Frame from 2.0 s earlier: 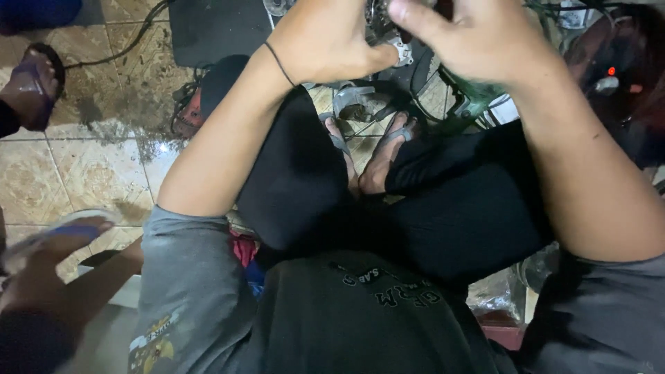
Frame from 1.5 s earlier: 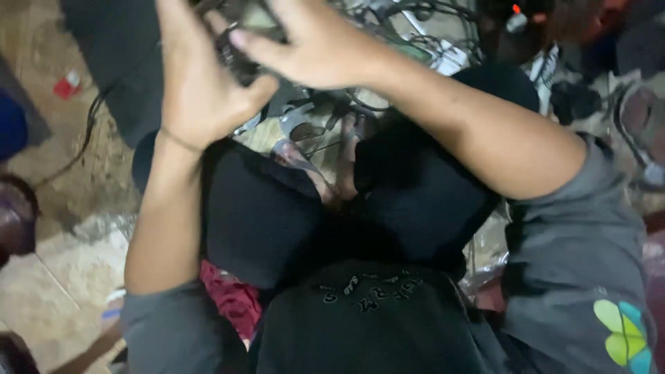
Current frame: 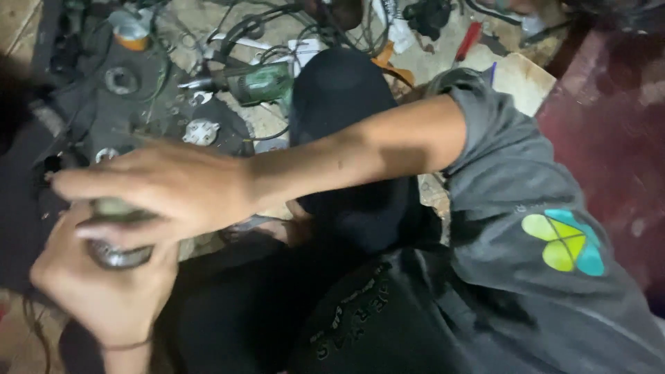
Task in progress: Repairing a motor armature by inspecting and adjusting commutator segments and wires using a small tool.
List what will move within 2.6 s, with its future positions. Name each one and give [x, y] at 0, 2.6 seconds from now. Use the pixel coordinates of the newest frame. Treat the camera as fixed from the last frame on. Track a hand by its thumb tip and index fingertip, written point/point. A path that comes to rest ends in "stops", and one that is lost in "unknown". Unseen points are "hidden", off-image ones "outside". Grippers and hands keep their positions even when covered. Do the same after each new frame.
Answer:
metal motor armature with copper commutator: [120, 234] [44, 142]
left hand: [162, 201]/[133, 210] [37, 156]/[37, 158]
right hand: [89, 235]/[83, 210] [22, 127]/[40, 96]

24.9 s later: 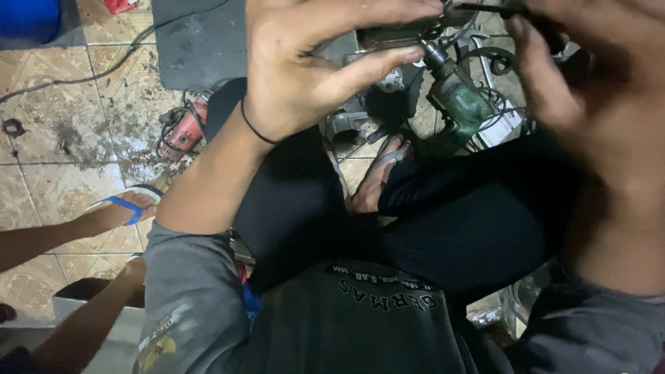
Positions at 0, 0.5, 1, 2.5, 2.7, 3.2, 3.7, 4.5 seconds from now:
metal motor armature with copper commutator: hidden [407, 33] [409, 29] [416, 21] [416, 26] [414, 26] [419, 3] [422, 6]
thin dark blade tool: [497, 9] [516, 9] [517, 10] [522, 14] [511, 18] [510, 22] [527, 14] [513, 33]
right hand: [518, 30]/outside [537, 42]/[561, 3] [545, 29]/outside [545, 46]/[567, 3] [528, 37]/[534, 19] [527, 41]/[533, 20] [559, 67]/[574, 13] [526, 47]/[538, 21]

